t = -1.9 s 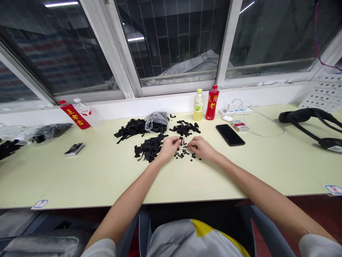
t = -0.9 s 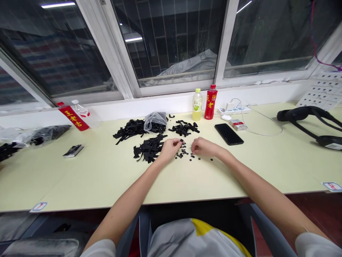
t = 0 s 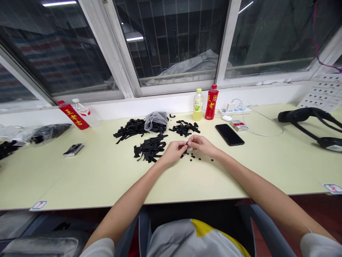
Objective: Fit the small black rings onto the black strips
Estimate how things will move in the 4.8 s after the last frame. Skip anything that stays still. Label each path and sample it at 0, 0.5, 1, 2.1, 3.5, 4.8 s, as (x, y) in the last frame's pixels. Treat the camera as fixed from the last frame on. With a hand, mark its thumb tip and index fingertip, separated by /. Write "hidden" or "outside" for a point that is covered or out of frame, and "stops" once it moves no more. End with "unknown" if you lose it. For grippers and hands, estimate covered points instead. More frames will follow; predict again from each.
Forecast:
black fabric strip: (186, 146) (187, 148) (186, 149) (189, 139) (188, 145) hidden
right hand: (183, 145)/(189, 145) (184, 145)/(186, 143) (185, 145)/(186, 145) (187, 131)/(189, 139) (182, 144)/(186, 147) (201, 136)/(196, 140)

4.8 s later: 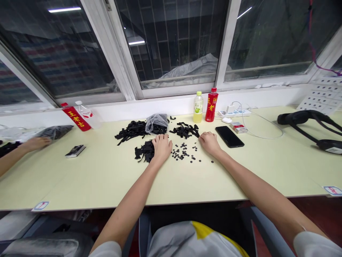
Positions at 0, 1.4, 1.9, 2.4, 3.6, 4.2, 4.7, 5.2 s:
black fabric strip: (197, 135) (199, 133) (187, 142) (189, 142) (189, 139) (189, 141) (192, 144) (192, 144)
left hand: (170, 141)/(169, 137) (174, 139)/(176, 138) (187, 139)/(189, 143) (188, 144)/(186, 148) (183, 149)/(178, 150) (181, 142)/(179, 147) (190, 143)/(186, 151) (191, 147)/(187, 151)
right hand: (201, 138)/(196, 142) (201, 133)/(199, 134) (187, 142)/(190, 140) (185, 145)/(185, 143) (189, 137)/(191, 139) (185, 142)/(188, 144) (182, 146)/(189, 146) (185, 148)/(189, 148)

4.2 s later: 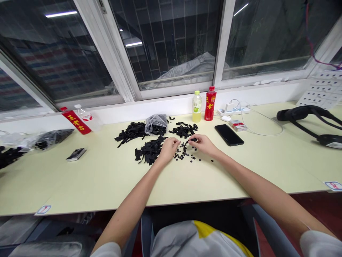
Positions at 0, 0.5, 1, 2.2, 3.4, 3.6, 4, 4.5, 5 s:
black fabric strip: (189, 141) (191, 143) (192, 144) (190, 142) (183, 143) (183, 143) (183, 143) (186, 146) (186, 147)
small black ring: (181, 142) (185, 145) (188, 146) (189, 143) hidden hidden hidden hidden hidden
small black ring: hidden hidden hidden hidden hidden hidden (189, 154) (188, 144) (186, 144)
left hand: (181, 142)/(179, 147) (189, 142)/(186, 151) (191, 147)/(187, 151) (193, 146)/(188, 150) (187, 144)/(183, 147) (187, 143)/(183, 147) (186, 145)/(182, 149) (190, 147)/(187, 152) (191, 144)/(187, 151)
right hand: (185, 142)/(188, 143) (182, 146)/(189, 146) (185, 148)/(189, 148) (183, 142)/(193, 147) (188, 151)/(187, 154) (188, 151)/(186, 154) (189, 154)/(190, 156) (184, 145)/(189, 146) (183, 147)/(185, 145)

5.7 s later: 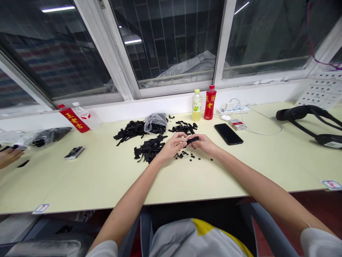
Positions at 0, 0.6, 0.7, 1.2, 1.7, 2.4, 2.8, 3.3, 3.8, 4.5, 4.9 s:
black fabric strip: (192, 140) (182, 143) (186, 148) (187, 150) hidden hidden hidden hidden hidden hidden hidden
black fabric strip: hidden hidden hidden hidden (194, 134) (194, 134) (195, 133) (187, 139) (190, 141) (185, 139) (186, 139)
left hand: (189, 143)/(188, 146) (188, 144)/(185, 148) (188, 144)/(185, 148) (191, 145)/(189, 146) (156, 140)/(157, 137) (165, 137)/(165, 135) (175, 136)/(176, 134) (188, 141)/(186, 144) (186, 141)/(183, 144) (182, 145)/(180, 146) (182, 148)/(177, 150)
right hand: (184, 141)/(187, 141) (183, 144)/(187, 144) (182, 144)/(187, 145) (182, 142)/(189, 146) (195, 138)/(191, 138) (201, 137)/(199, 139) (194, 132)/(196, 133) (186, 140)/(189, 137) (185, 143)/(185, 143) (188, 139)/(189, 141) (189, 139)/(188, 141)

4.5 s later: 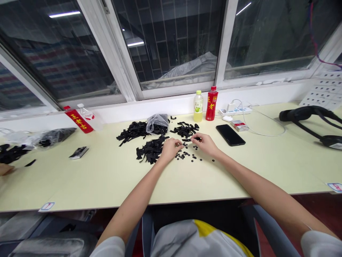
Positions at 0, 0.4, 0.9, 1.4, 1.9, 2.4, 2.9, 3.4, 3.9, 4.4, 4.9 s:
left hand: (183, 146)/(182, 147) (183, 149)/(179, 151) (182, 149)/(178, 149) (180, 148)/(178, 150) (180, 143)/(181, 144) (169, 139)/(171, 141) (161, 141)/(160, 137) (158, 143)/(162, 141) (156, 141)/(159, 141) (162, 141)/(165, 143) (162, 142)/(160, 142)

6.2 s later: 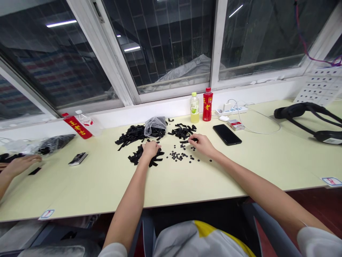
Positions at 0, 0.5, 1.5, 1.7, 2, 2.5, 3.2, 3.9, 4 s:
black fabric strip: (185, 141) (181, 147) (186, 147) (187, 145) (188, 144) (186, 146) (178, 144) stops
small black ring: (160, 146) (175, 144) (184, 147) (186, 145) (186, 146) hidden hidden hidden hidden
left hand: (159, 146)/(158, 150) (176, 142)/(174, 146) (190, 146)/(184, 154) (190, 145)/(185, 153) (189, 148)/(185, 152) (189, 146)/(186, 151) (181, 144)/(180, 145) stops
right hand: (189, 141)/(188, 143) (183, 147)/(185, 148) (185, 147)/(187, 148) (185, 145)/(188, 146) (185, 143)/(189, 145) (183, 146)/(187, 148) (189, 147)/(191, 149) (190, 156)/(192, 158) (190, 158)/(192, 158)

